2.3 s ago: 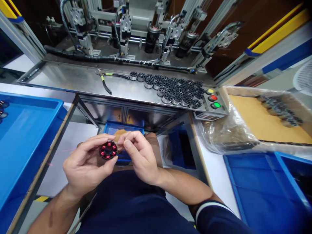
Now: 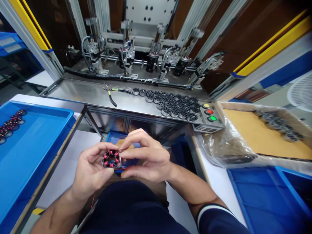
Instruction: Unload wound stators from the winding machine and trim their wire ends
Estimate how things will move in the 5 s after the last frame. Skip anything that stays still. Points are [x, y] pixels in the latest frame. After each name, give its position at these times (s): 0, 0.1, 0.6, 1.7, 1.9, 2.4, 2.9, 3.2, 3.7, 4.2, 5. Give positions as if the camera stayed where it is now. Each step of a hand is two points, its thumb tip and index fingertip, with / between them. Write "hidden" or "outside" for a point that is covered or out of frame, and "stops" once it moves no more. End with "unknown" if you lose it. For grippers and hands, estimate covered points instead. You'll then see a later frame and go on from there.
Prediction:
stator with red windings: [112, 160] [114, 162] [115, 160] [110, 157] [112, 154] [114, 149] [114, 157] [117, 153] [119, 159] stops
left hand: [116, 167]/[118, 149] [117, 170]/[121, 151] [120, 169]/[121, 151] [119, 165]/[105, 150] [119, 173]/[113, 143] [103, 156]/[112, 144] [97, 170]/[107, 147] [112, 160]/[118, 151] [122, 170]/[114, 148] [124, 168]/[118, 148] [118, 169]/[122, 159]
right hand: [121, 180]/[117, 162] [120, 183]/[117, 169] [124, 177]/[120, 174] [124, 160]/[119, 163] [125, 155]/[121, 158] [125, 152]/[123, 157] [125, 157]/[122, 160] [128, 157]/[125, 160] [127, 148]/[128, 159] [126, 148]/[126, 156] [127, 148]/[129, 158]

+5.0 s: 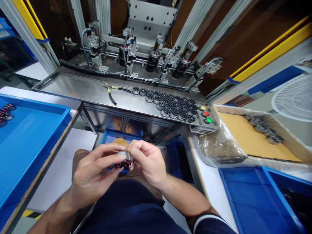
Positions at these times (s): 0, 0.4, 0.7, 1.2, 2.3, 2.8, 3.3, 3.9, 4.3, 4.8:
stator with red windings: [123, 160] [128, 162] [128, 161] [126, 159] [119, 165] [120, 163] [120, 156] [122, 149] [120, 142] [114, 140]
left hand: [120, 170]/[126, 160] [128, 167]/[133, 159] [126, 168]/[128, 151] [125, 169]/[126, 150] [103, 153]/[121, 148] [98, 150]/[116, 140] [104, 161]/[107, 135] [121, 161]/[113, 132] [121, 151]/[116, 138] [115, 153]/[108, 141]
right hand: [130, 149]/[131, 159] [140, 170]/[137, 170] [139, 171]/[146, 158] [136, 169]/[133, 163] [129, 158]/[129, 161] [131, 152]/[131, 157] [132, 147]/[131, 153] [135, 141]/[135, 148] [132, 141]/[132, 150] [134, 143]/[115, 154]

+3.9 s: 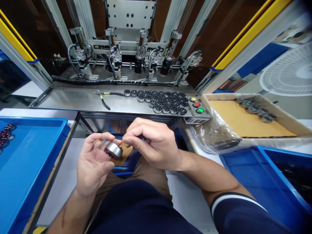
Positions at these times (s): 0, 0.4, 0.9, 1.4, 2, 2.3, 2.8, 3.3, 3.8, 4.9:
stator with red windings: [114, 150] [113, 144] [108, 143] [117, 151] [110, 149] [111, 152] [110, 149] [110, 153] [109, 159] [67, 156]
left hand: [114, 161]/[106, 135] [116, 152]/[109, 141] [110, 155]/[102, 144] [120, 162]/[115, 141] [113, 156]/[111, 139] [115, 159]/[110, 144] [112, 158]/[106, 141] unknown
right hand: [124, 140]/[125, 147] [122, 141]/[123, 149] [123, 143]/[110, 156] [121, 159]/[117, 144] [118, 155]/[117, 158] [120, 144]/[123, 150] [117, 172]/[119, 159] [120, 152]/[123, 150] [118, 153]/[119, 156] [98, 107]/[104, 93]

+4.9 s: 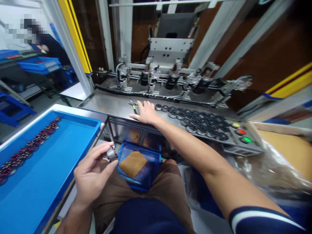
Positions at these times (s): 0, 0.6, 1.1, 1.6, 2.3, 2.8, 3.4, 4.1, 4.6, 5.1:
stator with red windings: [112, 154] [107, 159] [126, 156] [137, 157] [137, 159] [136, 159] [138, 161] [139, 164] [138, 162] [136, 159]
green and black wire cutters: [135, 108] [138, 106] [150, 180] [157, 184] [158, 184] [156, 185] [156, 183] [155, 182] [160, 171] [169, 185]
left hand: [115, 162]/[109, 147] [112, 166]/[105, 150] [128, 163]/[124, 148] [139, 165]/[137, 149] [134, 161]/[137, 153] [132, 161]/[136, 155] [135, 164]/[140, 158] [134, 168]/[140, 162] [136, 169]/[138, 155] [132, 164]/[139, 155]
right hand: [130, 114]/[136, 102] [135, 106]/[135, 107] [152, 198]/[144, 180] [161, 197]/[150, 167] [160, 195]/[149, 166] [160, 198]/[149, 168] [160, 193]/[150, 167] [157, 194]/[149, 164] [161, 184]/[154, 158] [179, 212]/[161, 172]

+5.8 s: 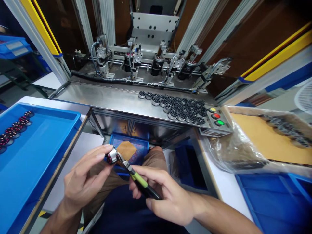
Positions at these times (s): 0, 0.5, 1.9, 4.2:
stator with red windings: [112, 155] [111, 154] [17, 171] hidden
green and black wire cutters: [138, 178] [137, 176] [127, 119] hidden
left hand: [106, 167]/[103, 155] [109, 162]/[108, 149] [20, 171]/[13, 163] unknown
right hand: [149, 207]/[126, 169] [145, 204]/[124, 166] [129, 128]/[118, 114] outside

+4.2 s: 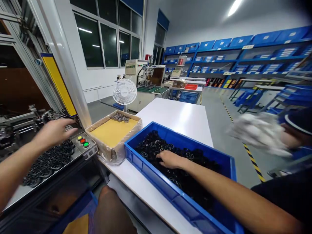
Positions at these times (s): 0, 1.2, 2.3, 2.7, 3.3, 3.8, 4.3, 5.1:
bare steel stator core: hidden [122, 147] [129, 191] [130, 195] [117, 182] [116, 188] [127, 193] [128, 197]
black plastic insulator cap: hidden hidden [136, 191] [136, 197] [115, 186] [112, 190] hidden hidden
black plastic insulator cap: hidden hidden hidden hidden hidden [147, 146] [133, 193] [133, 196]
right hand: [158, 163]/[158, 159] [160, 157]/[155, 160] [140, 197]/[136, 189] [137, 209]/[135, 193] [151, 151]/[152, 148] [149, 149]/[147, 148] [138, 199]/[136, 201] [137, 203]/[132, 192]

